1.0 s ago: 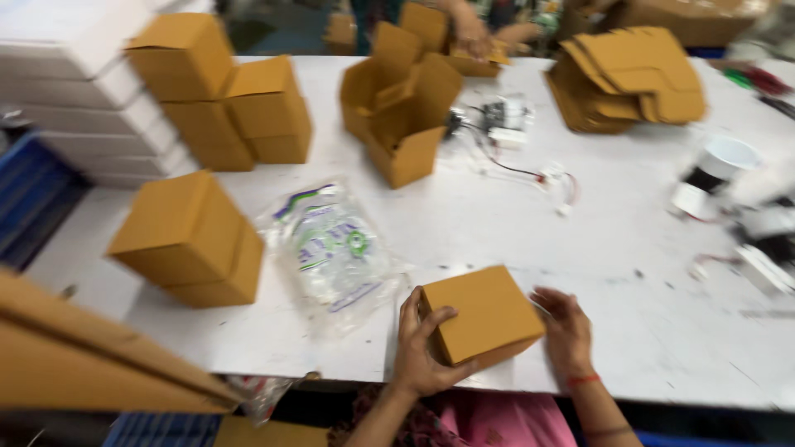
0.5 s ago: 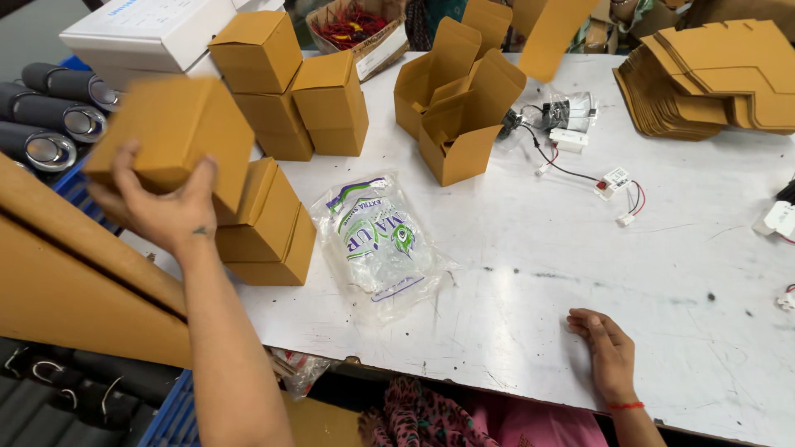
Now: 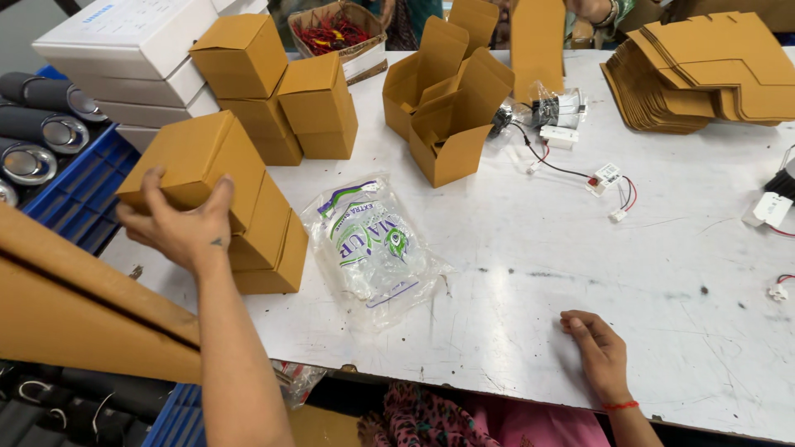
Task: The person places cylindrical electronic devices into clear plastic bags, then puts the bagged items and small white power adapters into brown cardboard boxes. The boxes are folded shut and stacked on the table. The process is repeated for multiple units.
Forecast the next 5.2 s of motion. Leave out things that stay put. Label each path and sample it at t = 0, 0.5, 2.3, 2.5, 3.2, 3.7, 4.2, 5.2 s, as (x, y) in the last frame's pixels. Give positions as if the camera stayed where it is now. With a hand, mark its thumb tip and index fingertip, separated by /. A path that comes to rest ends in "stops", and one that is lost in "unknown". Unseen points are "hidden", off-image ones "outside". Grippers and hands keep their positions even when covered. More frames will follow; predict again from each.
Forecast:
closed brown cardboard box: (193, 174) (190, 177) (218, 179) stops
open brown cardboard box: (452, 134) (452, 134) hidden hidden (483, 178) (542, 259) (521, 256) (516, 270)
bagged cylindrical light: (556, 109) (556, 109) (556, 109) (556, 109) (589, 252) (746, 308) (546, 256) (503, 297)
white power adapter with wires: (559, 137) (559, 137) (559, 137) (559, 137) (600, 312) (673, 319) (642, 341) (642, 341)
bagged cylindrical light: (499, 119) (499, 119) (494, 75) (501, 88) (570, 138) stops
left hand: (227, 185)/(165, 170) (231, 199)/(148, 176) unknown
right hand: (576, 323)/(565, 317) (576, 324)/(567, 317) (486, 118)/(507, 79) (504, 137)/(521, 109) (625, 265)/(600, 249) (770, 362)/(778, 302) (523, 296)/(528, 259) (537, 309)/(508, 270)

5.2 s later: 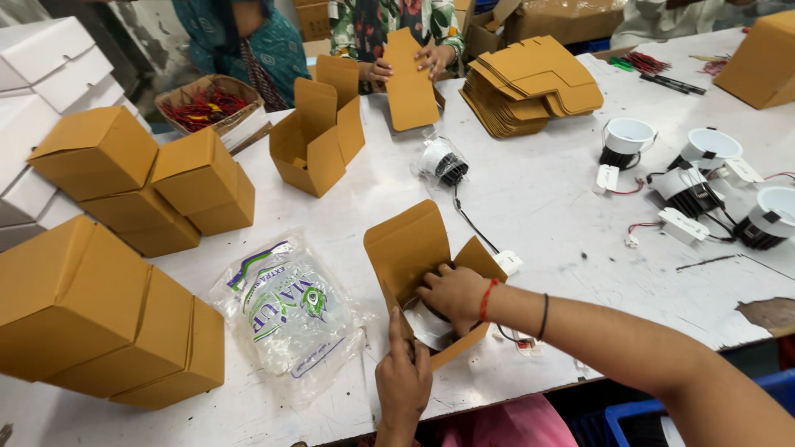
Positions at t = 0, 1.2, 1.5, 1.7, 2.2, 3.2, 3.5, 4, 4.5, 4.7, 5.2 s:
bagged cylindrical light: (431, 318) (445, 314) (450, 315) (451, 312) (455, 316) (444, 322) (436, 322) (416, 330) (424, 334) (433, 335) (419, 336)
white power adapter with wires: (522, 335) (518, 332) (562, 315) (561, 312) (450, 299) (419, 287) hidden hidden hidden hidden hidden
left hand: (417, 343)/(391, 308) (488, 365)/(452, 302) (482, 359)/(459, 304) (495, 347)/(462, 296) (430, 317)/(419, 277) (434, 304)/(386, 269) (428, 309)/(400, 276) (450, 334)/(421, 300) (450, 345)/(412, 299) (453, 348)/(416, 305) (468, 378)/(424, 333)
right hand: (460, 321)/(426, 293) (503, 349)/(521, 307) (558, 322)/(549, 311) (579, 313)/(554, 296) (440, 295)/(441, 280) (435, 296)/(426, 274) (431, 293)/(430, 284) (451, 310)/(430, 284) (444, 318)/(432, 298) (446, 319)/(432, 299) (433, 322)/(427, 308)

